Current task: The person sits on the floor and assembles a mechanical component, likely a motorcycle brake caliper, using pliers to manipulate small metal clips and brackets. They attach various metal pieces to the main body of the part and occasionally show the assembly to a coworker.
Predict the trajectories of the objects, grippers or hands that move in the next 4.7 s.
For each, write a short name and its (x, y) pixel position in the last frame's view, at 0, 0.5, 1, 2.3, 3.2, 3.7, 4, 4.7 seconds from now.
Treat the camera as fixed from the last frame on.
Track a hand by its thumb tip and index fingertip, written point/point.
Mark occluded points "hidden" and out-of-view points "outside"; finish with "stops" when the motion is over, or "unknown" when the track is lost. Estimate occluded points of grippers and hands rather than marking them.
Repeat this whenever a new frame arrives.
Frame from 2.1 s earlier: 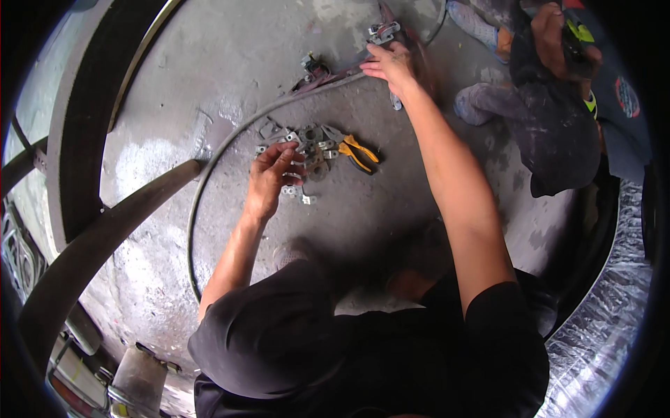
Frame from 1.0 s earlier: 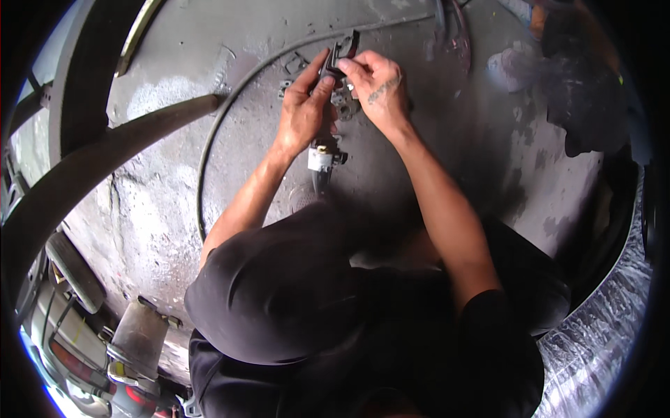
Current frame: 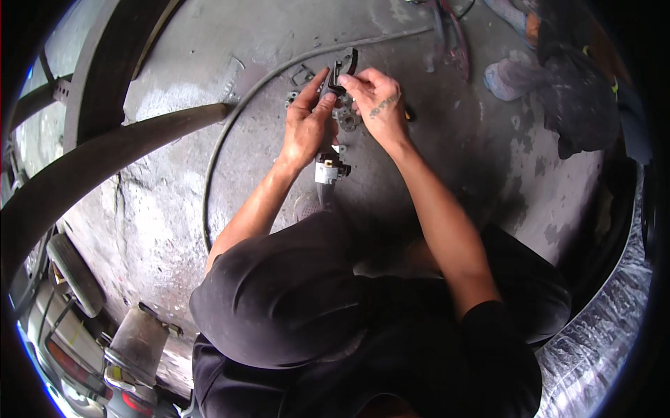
silver latch plate with bent arm: hidden hidden hidden (356, 100) (356, 85) (356, 85) (358, 86) (362, 89)
left hand: (332, 96)/(325, 72) (335, 102)/(328, 78) (339, 104)/(335, 84) (337, 100)/(330, 76) stops
right hand: (344, 81)/(351, 85) (346, 87)/(352, 89) (352, 86)/(353, 86) (353, 82)/(356, 83) (351, 89)/(353, 96) (348, 94)/(351, 99) (351, 87)/(351, 90) (369, 89)/(365, 82)

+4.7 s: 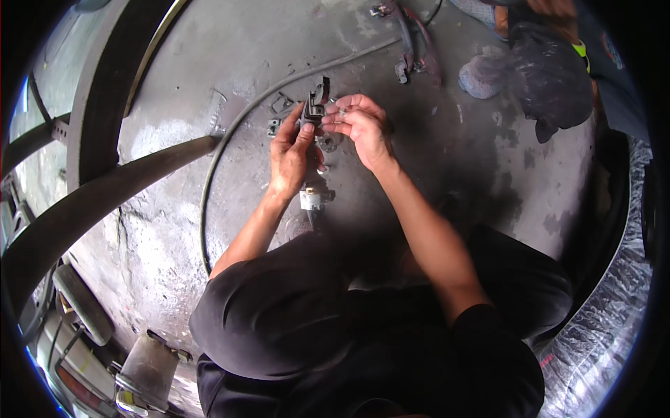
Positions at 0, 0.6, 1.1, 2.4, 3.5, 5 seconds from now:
black door handle assembly with lock cylinder: (313, 159) (314, 162) (311, 164) (306, 165) (304, 174) (272, 158)
silver latch plate with bent arm: (337, 110) (334, 106) (333, 104) (334, 109) (318, 110) hidden
left hand: (313, 125)/(306, 104) (318, 126)/(305, 105) (316, 128)/(304, 108) (316, 129)/(311, 113) (319, 136)/(316, 122) (271, 112)/(280, 106)
right hand: (341, 110)/(337, 103) (320, 113)/(332, 97) (327, 110)/(333, 97) (343, 101)/(344, 97) (334, 114)/(333, 107) (306, 145)/(300, 134)

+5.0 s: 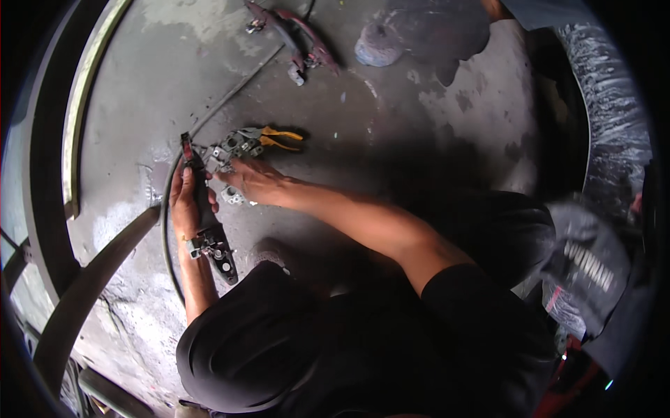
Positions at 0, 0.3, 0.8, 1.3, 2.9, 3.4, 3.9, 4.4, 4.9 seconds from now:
black door handle assembly with lock cylinder: (204, 209) (209, 201) (230, 196) (221, 188) (192, 192) (181, 165) (146, 148) (128, 148) (147, 129)
silver latch plate with bent arm: hidden hidden hidden hidden (248, 157) (253, 137) (284, 44) outside outside
left hand: (186, 168)/(194, 158) (195, 166)/(181, 148) (216, 162)/(202, 143) (218, 166)/(194, 145) (168, 155)/(168, 138) (158, 97)/(172, 85) (99, 61)/(128, 56) (78, 75)/(110, 59) (101, 70)/(133, 59)
right hand: (233, 182)/(224, 174) (225, 150)/(221, 141) (217, 156)/(217, 145) (213, 156)/(220, 153) (261, 178)/(255, 166) (259, 129)/(258, 130) (299, 26)/(273, 21) outside outside

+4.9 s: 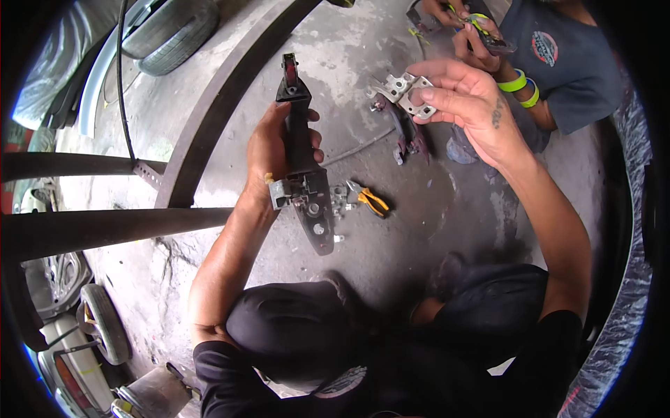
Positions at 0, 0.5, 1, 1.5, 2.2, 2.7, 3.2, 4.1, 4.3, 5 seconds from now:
black door handle assembly with lock cylinder: (300, 152) (313, 148) (287, 137) (280, 139) (278, 135) (286, 138) (297, 139) stops
silver latch plate with bent arm: (406, 94) (395, 91) (459, 3) hidden outside outside (376, 69) outside outside outside
left hand: (285, 104)/(303, 107) (303, 104)/(315, 103) (261, 90)/(274, 77) (254, 91)/(270, 81) (253, 91)/(255, 69) (265, 92)/(281, 82) (280, 99)/(292, 89) (282, 99)/(298, 91) stops
right hand: (426, 90)/(408, 73) (421, 89)/(402, 74) outside unknown

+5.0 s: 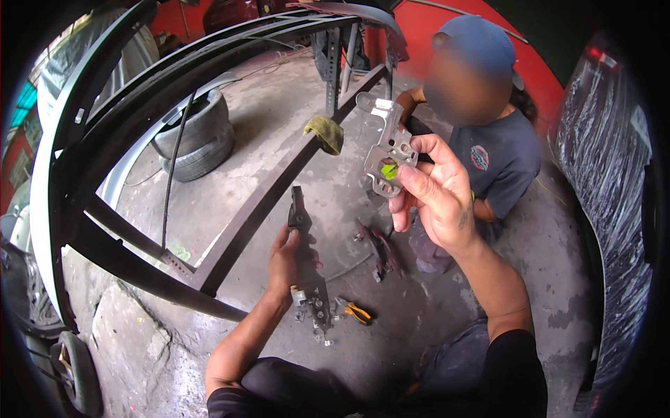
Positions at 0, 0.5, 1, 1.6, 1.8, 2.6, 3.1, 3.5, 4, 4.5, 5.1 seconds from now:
black door handle assembly with lock cylinder: (306, 259) (304, 259) (304, 259) (305, 258) (300, 258) (292, 271) (289, 277) (287, 284) (280, 283) stops
silver latch plate with bent arm: (388, 149) (387, 142) (383, 146) (390, 144) (364, 176) (357, 302) (339, 317) (346, 333) stops
left hand: (296, 230)/(305, 224) (295, 231)/(305, 225) (295, 231)/(306, 226) (295, 231)/(306, 227) (291, 229)/(301, 224) (283, 224)/(290, 218) (276, 224)/(283, 217) (274, 229)/(284, 224) (272, 229)/(279, 222) stops
right hand: (406, 166)/(404, 147) (406, 160)/(405, 143) (403, 161)/(402, 145) (403, 163)/(403, 148) (381, 185)/(379, 172) (372, 300)/(367, 298) (350, 317)/(346, 315) (360, 337)/(356, 333) (339, 321)/(343, 318) (340, 312)/(343, 309) (329, 350)/(332, 348)

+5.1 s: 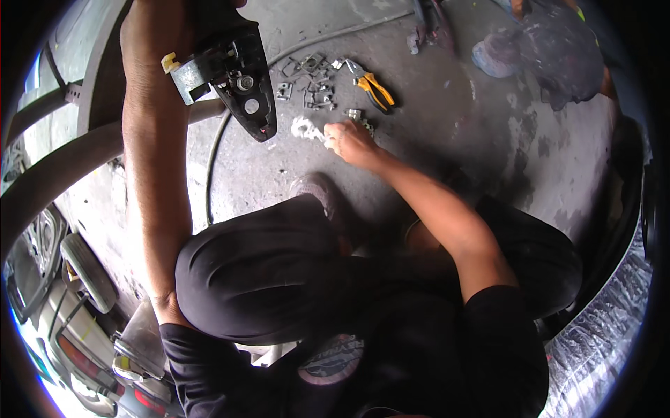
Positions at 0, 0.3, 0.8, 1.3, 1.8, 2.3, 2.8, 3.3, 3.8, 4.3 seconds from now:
black door handle assembly with lock cylinder: (222, 42) (234, 31) (253, 28) outside hidden outside (286, 11) (275, 23) (262, 37) (242, 35)
silver bracket with round hole: (311, 131) (319, 142) stops
right hand: (325, 142)/(330, 139) (338, 133)/(344, 129) (430, 41)/(446, 28) outside unknown

